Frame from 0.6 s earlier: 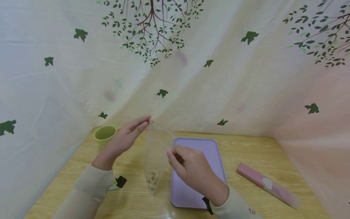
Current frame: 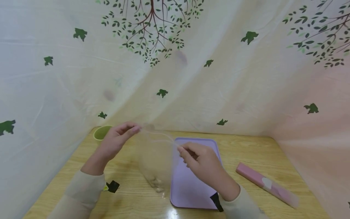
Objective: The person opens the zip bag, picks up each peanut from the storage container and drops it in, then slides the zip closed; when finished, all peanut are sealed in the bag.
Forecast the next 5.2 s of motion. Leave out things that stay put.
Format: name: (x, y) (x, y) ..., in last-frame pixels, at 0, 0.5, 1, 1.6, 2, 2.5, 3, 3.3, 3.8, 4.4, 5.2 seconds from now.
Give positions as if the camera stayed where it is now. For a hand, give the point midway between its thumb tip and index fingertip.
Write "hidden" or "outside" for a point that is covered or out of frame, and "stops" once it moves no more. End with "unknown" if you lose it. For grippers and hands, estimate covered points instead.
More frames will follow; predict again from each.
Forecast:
clear zip bag with peanuts: (156, 159) (153, 161) (152, 162) (151, 163) (151, 164) (151, 166) (151, 166) (150, 166) (151, 166) (152, 167) (152, 169)
left hand: (141, 130) (132, 135) (138, 140) (144, 142) (143, 143) (149, 148) (152, 151) (152, 151) (152, 151) (152, 150) (154, 154)
right hand: (178, 152) (180, 146) (177, 147) (173, 149) (173, 150) (166, 152) (164, 154) (163, 155) (164, 156) (165, 157) (162, 157)

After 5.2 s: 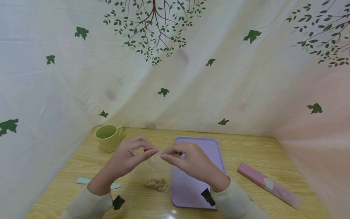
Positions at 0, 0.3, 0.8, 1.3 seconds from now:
clear zip bag with peanuts: (153, 168) (152, 166) (150, 160) (152, 156)
left hand: (156, 153) (151, 148) (152, 133) (148, 129)
right hand: (163, 156) (169, 153) (171, 133) (180, 136)

